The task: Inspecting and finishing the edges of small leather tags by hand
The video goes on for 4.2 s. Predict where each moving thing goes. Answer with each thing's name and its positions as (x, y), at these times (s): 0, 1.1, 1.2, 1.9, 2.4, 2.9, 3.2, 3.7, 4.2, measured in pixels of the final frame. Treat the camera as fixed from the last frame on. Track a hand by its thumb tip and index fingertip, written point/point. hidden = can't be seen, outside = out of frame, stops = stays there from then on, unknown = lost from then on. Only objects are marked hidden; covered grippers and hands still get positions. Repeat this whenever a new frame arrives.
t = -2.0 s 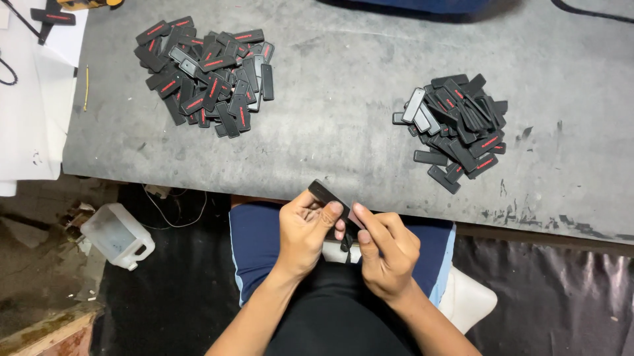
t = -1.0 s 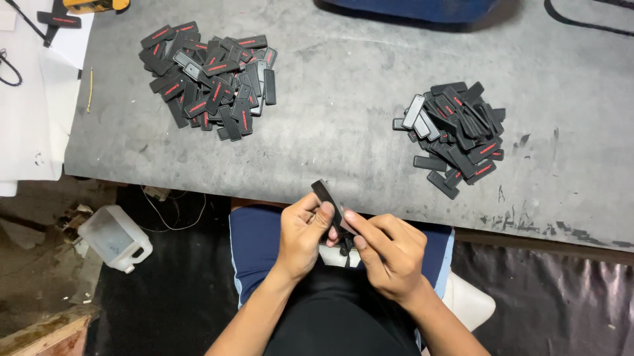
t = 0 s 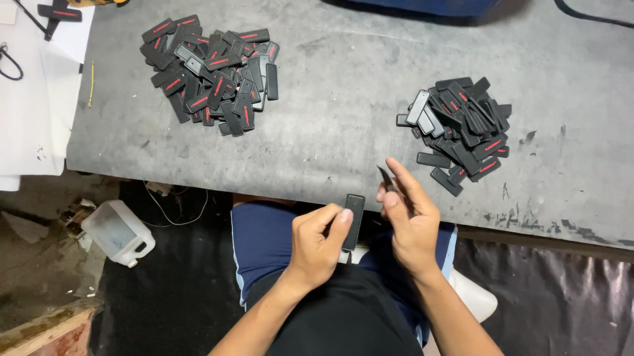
black leather tag with red lettering: (352, 222) (373, 212) (372, 211) (353, 218) (332, 190) (217, 82) (220, 88) stops
small brown sandpaper strip: (387, 181) (417, 186) (411, 189) (385, 195) (368, 167) (377, 167) (463, 173) (469, 136) (496, 121)
left hand: (346, 210)/(344, 236) (370, 229)/(363, 210) (368, 223)/(360, 207) (366, 218)/(358, 208) (329, 199)/(319, 189) (228, 90)/(204, 73) (274, 153)/(276, 148) (325, 207)/(332, 204) (338, 205)/(343, 203)
right hand: (390, 193)/(391, 162) (409, 201)/(414, 165) (405, 203)/(413, 167) (368, 203)/(377, 179) (352, 176)/(358, 159) (363, 175)/(365, 160) (448, 168)/(469, 149) (457, 140)/(492, 113) (485, 122)/(516, 94)

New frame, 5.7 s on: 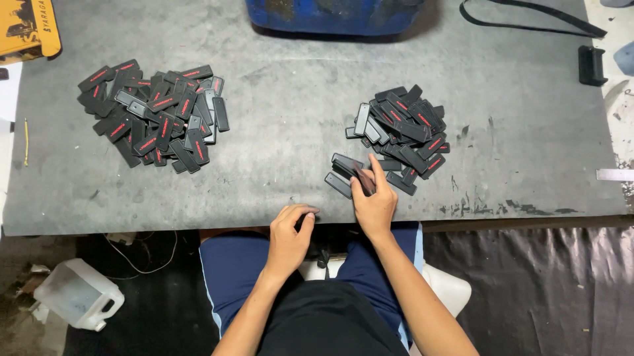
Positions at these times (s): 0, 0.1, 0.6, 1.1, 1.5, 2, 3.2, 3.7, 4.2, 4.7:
small brown sandpaper strip: (365, 180) (364, 181) (361, 181) (366, 180) (372, 179) (336, 217) (306, 242) (315, 232) (317, 236) (317, 230)
black leather tag with red lettering: (348, 166) (347, 167) (344, 175) (345, 175) (347, 173) (307, 207) (307, 235) (310, 248) stops
left hand: (311, 213)/(319, 213) (310, 212)/(319, 210) (312, 212)/(321, 211) (309, 208)/(318, 206) (308, 205)/(317, 202) (294, 183)/(304, 203) (305, 209)/(316, 227) (311, 216)/(323, 232) (314, 212)/(321, 231) (316, 213)/(321, 232)
right hand: (355, 181)/(370, 155) (353, 182)/(370, 156) (351, 185)/(366, 159) (350, 183)/(367, 157) (351, 182)/(374, 160) (324, 225)/(332, 197) (316, 255)/(303, 232) (326, 241)/(313, 224) stops

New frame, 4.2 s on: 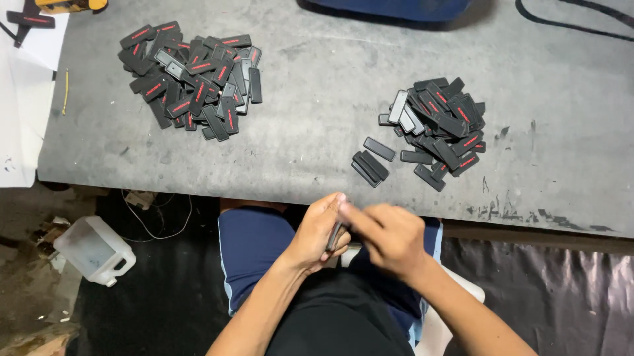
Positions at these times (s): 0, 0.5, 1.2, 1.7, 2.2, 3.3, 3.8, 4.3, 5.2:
small brown sandpaper strip: (346, 217) (347, 211) (335, 241) (333, 242) (333, 246) (346, 213) (348, 218) (351, 215) (339, 244)
left hand: (343, 194)/(348, 214) (345, 195)/(348, 215) (343, 190)/(336, 213) (343, 192)/(334, 215) (343, 191)/(345, 212) (342, 194)/(342, 219) (346, 195)/(351, 215) (346, 196)/(353, 216) (346, 192)/(347, 216)
right hand: (358, 227)/(344, 208) (359, 223)/(345, 204) (350, 257)/(327, 235) (346, 259)/(324, 240) (339, 260)/(323, 246) (366, 228)/(346, 206) (367, 236)/(340, 217) (368, 239)/(344, 214) (344, 257)/(327, 243)

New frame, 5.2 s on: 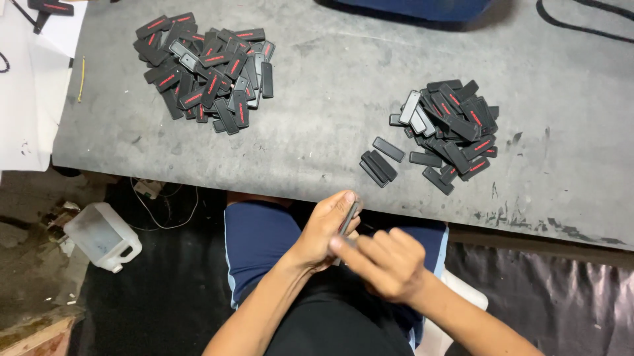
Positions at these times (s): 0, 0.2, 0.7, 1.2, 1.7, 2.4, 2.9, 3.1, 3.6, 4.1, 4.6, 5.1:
small brown sandpaper strip: (346, 243) (383, 177) (376, 189) (400, 190) (363, 216) (356, 213) stops
black leather tag with red lettering: (348, 220) (344, 229) (344, 226) (338, 224) (341, 213) (336, 216) (335, 217) (336, 221) (334, 220) (336, 218) (336, 218) (336, 227)
left hand: (354, 192)/(354, 215) (353, 194)/(353, 218) (347, 194)/(349, 216) (337, 193)/(346, 205) (353, 209)/(353, 214) (350, 213)/(354, 216) (350, 213)/(355, 218) (356, 217)/(359, 217) (351, 215)/(355, 217) (350, 214)/(355, 219) (348, 212)/(352, 215) (353, 221)/(357, 222)
right hand: (350, 257)/(334, 242) (391, 189)/(382, 166) (340, 226)/(381, 163) (385, 197)/(400, 158) (373, 230)/(365, 205) (366, 227)/(358, 205) (366, 228)/(357, 205) (367, 227)/(356, 204) (367, 230)/(356, 207) stops

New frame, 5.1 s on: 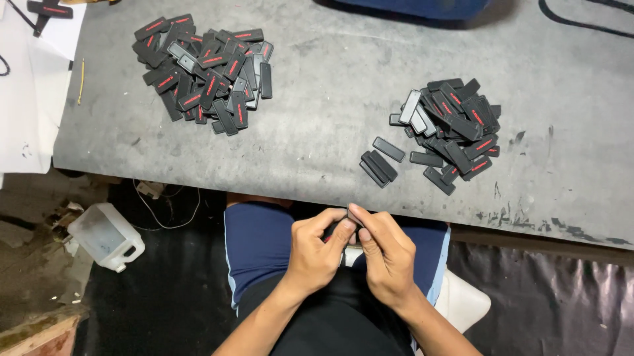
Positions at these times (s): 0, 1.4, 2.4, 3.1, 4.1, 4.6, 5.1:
small brown sandpaper strip: (354, 217) (341, 208) (328, 243) (344, 207) (369, 224) (328, 234) (344, 207)
black leather tag with red lettering: (335, 227) (326, 232) (327, 221) (326, 229) (334, 204) (327, 218) (333, 227)
left hand: (351, 221)/(355, 222) (327, 203)/(339, 218) (328, 199)/(334, 219) (331, 203)/(338, 218) (324, 198)/(324, 206) (322, 193)/(329, 213) (336, 194)/(343, 208)
right hand: (363, 232)/(353, 208) (354, 223)/(339, 201) (342, 260)/(317, 244) (361, 217)/(340, 198) (347, 228)/(369, 197) (335, 245)/(328, 225) (350, 220)/(343, 199)

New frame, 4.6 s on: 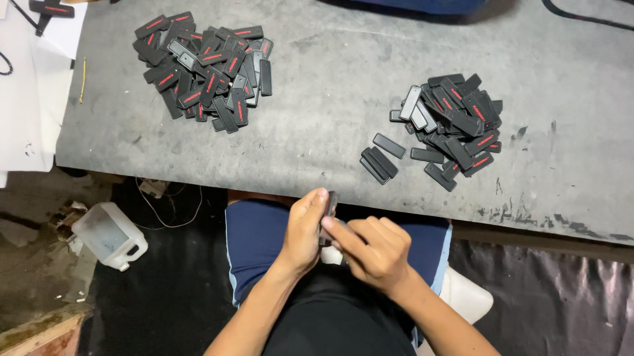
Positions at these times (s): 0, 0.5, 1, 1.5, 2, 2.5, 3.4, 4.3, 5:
small brown sandpaper strip: (328, 230) (345, 203) (340, 220) (331, 246) (349, 228) (357, 206) (343, 212) (354, 203) (334, 239)
black leather tag with red lettering: (328, 215) (334, 224) (334, 226) (332, 222) (328, 223) (327, 220) (331, 229) (332, 228) (334, 219)
left hand: (323, 190)/(330, 210) (337, 191)/(344, 205) (339, 195)/(346, 213) (337, 192)/(336, 219) (332, 193)/(332, 219) (330, 190)/(330, 215) (335, 197)/(339, 215) (336, 195)/(337, 216) (337, 197)/(331, 218)
right hand: (335, 241)/(328, 222) (350, 217)/(344, 195) (348, 232)/(339, 213) (333, 253)/(323, 241) (358, 242)/(351, 216) (362, 213)/(351, 211) (353, 227)/(334, 211) (368, 212)/(343, 196) (343, 247)/(326, 236)

